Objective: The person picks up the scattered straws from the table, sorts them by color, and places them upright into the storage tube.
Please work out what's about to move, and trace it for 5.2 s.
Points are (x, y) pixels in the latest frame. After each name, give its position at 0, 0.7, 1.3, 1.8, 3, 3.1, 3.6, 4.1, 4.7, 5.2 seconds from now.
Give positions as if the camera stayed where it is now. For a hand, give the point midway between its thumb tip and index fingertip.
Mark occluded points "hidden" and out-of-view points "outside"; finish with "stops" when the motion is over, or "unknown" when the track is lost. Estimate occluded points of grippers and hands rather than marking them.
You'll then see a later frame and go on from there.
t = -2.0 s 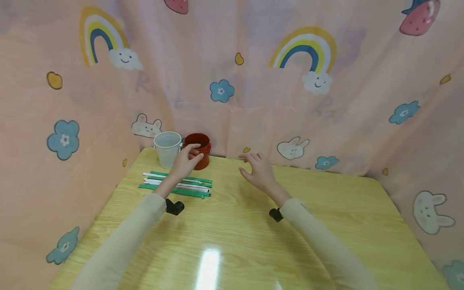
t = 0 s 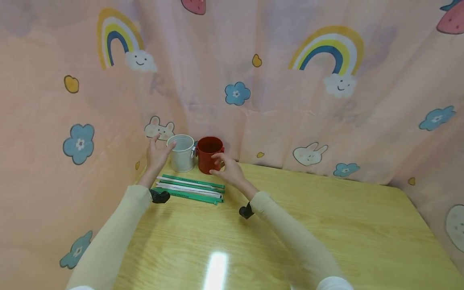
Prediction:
white wrapped straw: (191, 185) (191, 185) (191, 185) (191, 185) (190, 184) (190, 184) (191, 182) (202, 174) (208, 159) (213, 146)
left hand: (174, 138) (180, 145) (184, 148) stops
right hand: (218, 164) (211, 173) (203, 180) (202, 183) (205, 184) (205, 184) (212, 184) (221, 182) (218, 169) (217, 153)

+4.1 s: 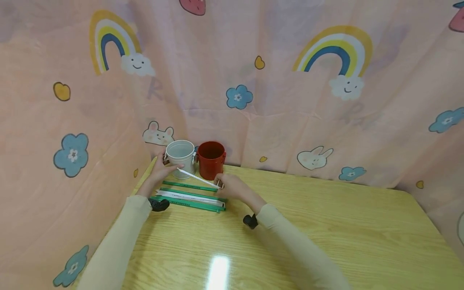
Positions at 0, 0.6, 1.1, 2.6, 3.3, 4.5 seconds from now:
white wrapped straw: (204, 181) (210, 166) (214, 152) (203, 133) (191, 151) (190, 151)
right hand: (223, 189) (220, 175) (218, 158) (204, 138) (203, 144) (210, 160)

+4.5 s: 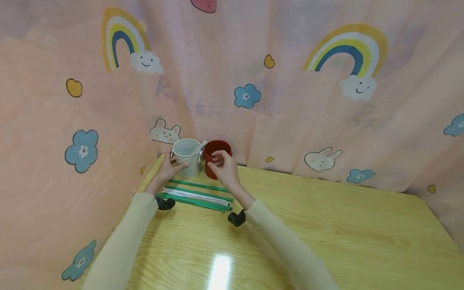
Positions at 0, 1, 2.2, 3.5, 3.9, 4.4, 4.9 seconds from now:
white wrapped straw: (196, 196) (196, 196) (196, 195) (197, 195) (207, 187) (209, 175) (217, 165)
right hand: (217, 159) (210, 189) (208, 197) (214, 198) (222, 192) (221, 183) (222, 168)

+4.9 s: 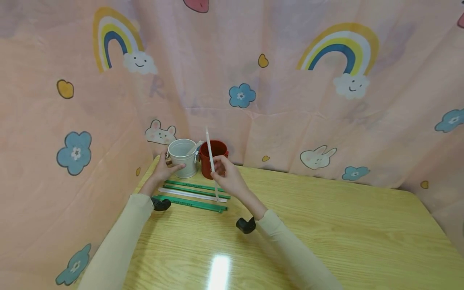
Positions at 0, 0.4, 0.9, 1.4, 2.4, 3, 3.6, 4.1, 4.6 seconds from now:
white wrapped straw: (212, 165) (216, 150) (216, 138) (212, 136) (200, 141) (190, 148) (186, 149) stops
right hand: (218, 167) (217, 156) (215, 144) (211, 140) (199, 146) (201, 147) (208, 150) (206, 165) (204, 179)

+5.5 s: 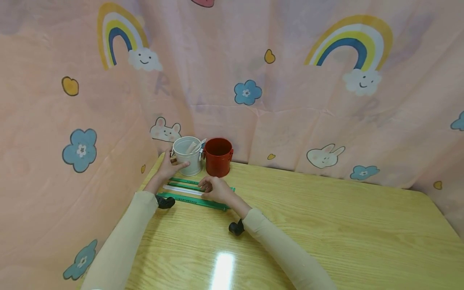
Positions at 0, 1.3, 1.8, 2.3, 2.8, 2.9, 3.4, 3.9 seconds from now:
white wrapped straw: (196, 193) (197, 193) (201, 190) (208, 182) (217, 169) (219, 165) (222, 142) (223, 129)
right hand: (207, 191) (204, 192) (208, 191) (218, 185) (220, 167) (222, 162) (227, 141) (227, 128)

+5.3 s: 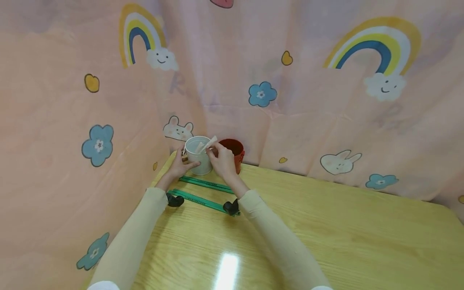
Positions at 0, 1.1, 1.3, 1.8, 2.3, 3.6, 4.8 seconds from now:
left hand: (200, 152) (201, 153) (201, 153) (194, 160) (201, 172) (215, 189) (211, 199)
right hand: (214, 148) (221, 153) (227, 149) (240, 146) (243, 147) (236, 151) (236, 152)

